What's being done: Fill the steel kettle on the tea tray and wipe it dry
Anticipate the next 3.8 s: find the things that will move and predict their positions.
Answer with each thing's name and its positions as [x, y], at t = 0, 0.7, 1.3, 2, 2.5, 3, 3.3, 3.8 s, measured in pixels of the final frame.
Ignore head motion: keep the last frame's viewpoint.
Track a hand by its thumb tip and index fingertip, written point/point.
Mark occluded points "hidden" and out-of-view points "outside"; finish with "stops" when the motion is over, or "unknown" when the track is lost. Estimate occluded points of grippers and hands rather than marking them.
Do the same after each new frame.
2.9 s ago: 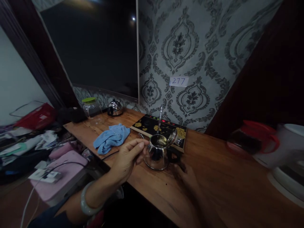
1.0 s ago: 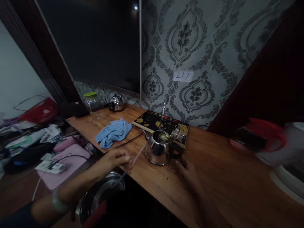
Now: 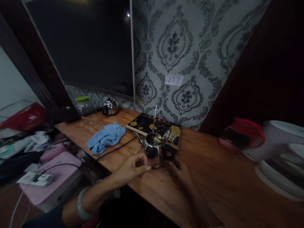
light blue cloth: [107, 137] [107, 137] [107, 137] [108, 133] [106, 133] [103, 130] [101, 125] [98, 131]
left hand: [154, 169]/[145, 167] [117, 138]/[118, 133] [117, 137]/[118, 132] [117, 133]/[117, 131] [113, 138]/[113, 133] [105, 126]/[104, 127] [97, 118]/[97, 120] [99, 125]/[98, 127]

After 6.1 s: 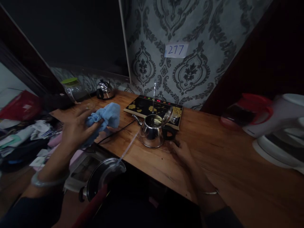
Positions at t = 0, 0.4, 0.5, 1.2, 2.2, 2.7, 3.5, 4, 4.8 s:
light blue cloth: [102, 122] [104, 119] [109, 122] [103, 125] stops
left hand: [101, 119]/[97, 111] [107, 119]/[105, 110] [109, 122]/[110, 119] [122, 138]/[120, 141] stops
right hand: [170, 142]/[167, 139] [170, 141]/[166, 138] [169, 141]/[166, 139] [169, 141]/[165, 137] [177, 127]/[171, 130] [175, 131]/[167, 135] stops

